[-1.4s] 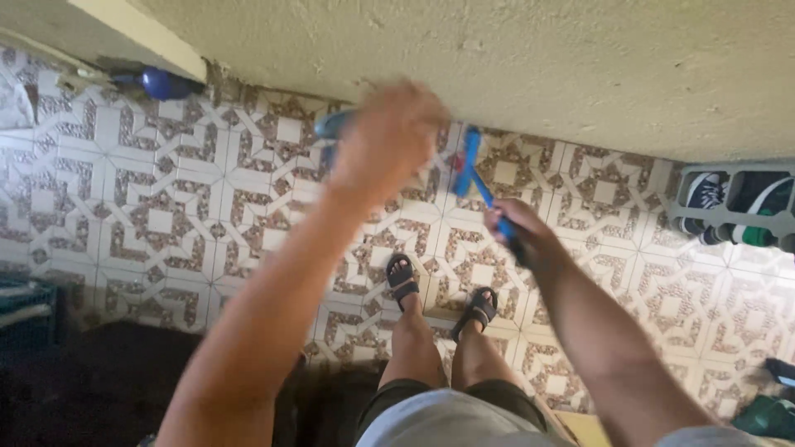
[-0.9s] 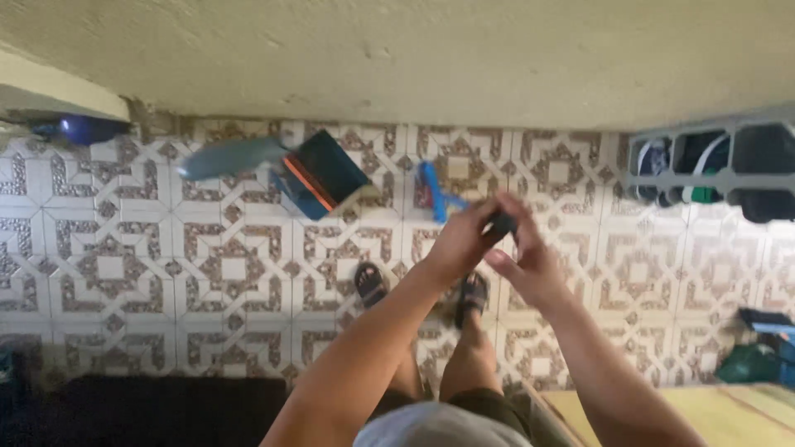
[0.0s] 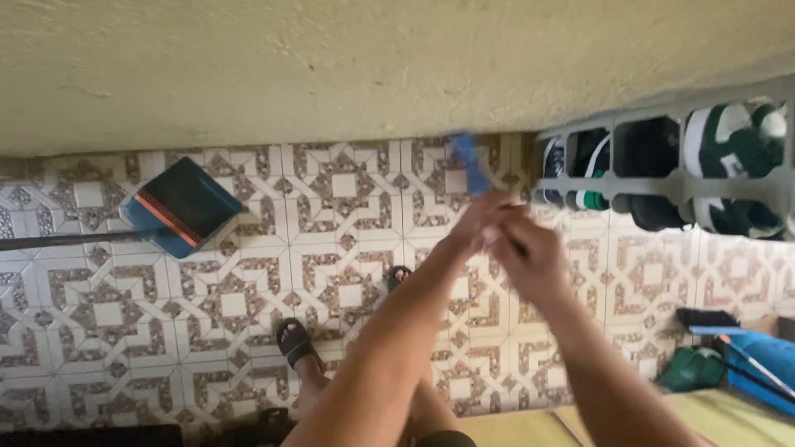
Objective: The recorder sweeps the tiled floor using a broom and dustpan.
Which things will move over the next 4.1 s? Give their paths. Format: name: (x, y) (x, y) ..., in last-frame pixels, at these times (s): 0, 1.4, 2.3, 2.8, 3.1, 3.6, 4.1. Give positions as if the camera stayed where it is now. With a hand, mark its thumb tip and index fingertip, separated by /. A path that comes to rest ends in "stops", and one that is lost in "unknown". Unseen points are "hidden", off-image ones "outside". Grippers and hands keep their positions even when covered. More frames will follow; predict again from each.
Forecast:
blue broom with red and blue bristles: (476, 178) (286, 217) outside outside outside outside outside
left hand: (515, 200)/(521, 200) (338, 242)/(335, 242) (217, 352)/(222, 340) (281, 431)/(286, 423) outside outside outside
right hand: (490, 226)/(485, 236) (296, 289)/(295, 291) (124, 437)/(154, 436) outside outside outside outside

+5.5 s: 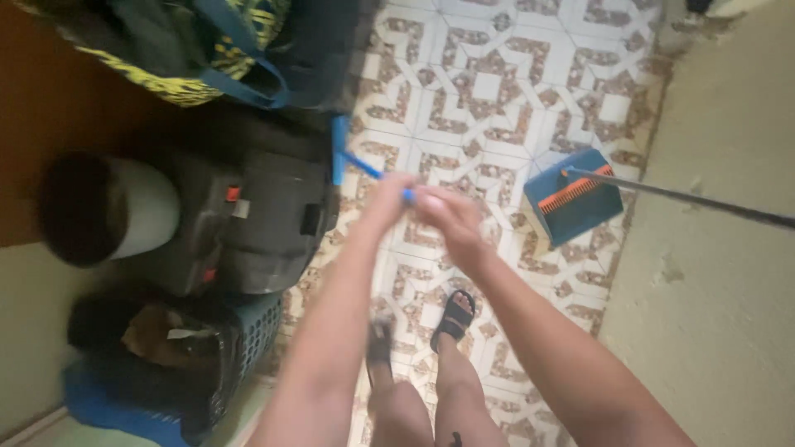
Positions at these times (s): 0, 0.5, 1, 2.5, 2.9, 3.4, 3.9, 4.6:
blue broom with red and blue bristles: (360, 164) (369, 87) (355, 8) outside outside outside outside outside
left hand: (428, 186)/(432, 192) (448, 136)/(451, 137) (440, 81)/(443, 83) outside outside outside outside outside
right hand: (437, 202)/(421, 202) (444, 124)/(436, 141) (426, 40)/(420, 71) outside outside outside outside outside

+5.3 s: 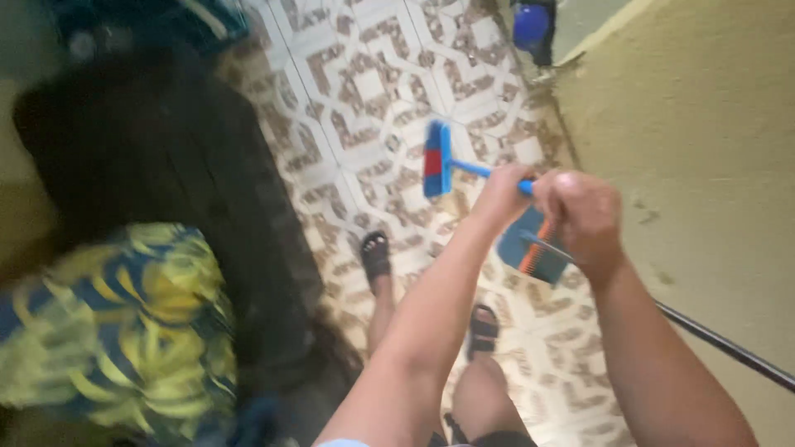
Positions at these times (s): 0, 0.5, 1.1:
blue broom with red and blue bristles: (465, 166) (512, 269) (438, 381)
left hand: (531, 194)/(528, 186) (563, 272)/(562, 265) (495, 367)/(493, 365)
right hand: (557, 187)/(544, 212) (607, 318)/(593, 323) outside

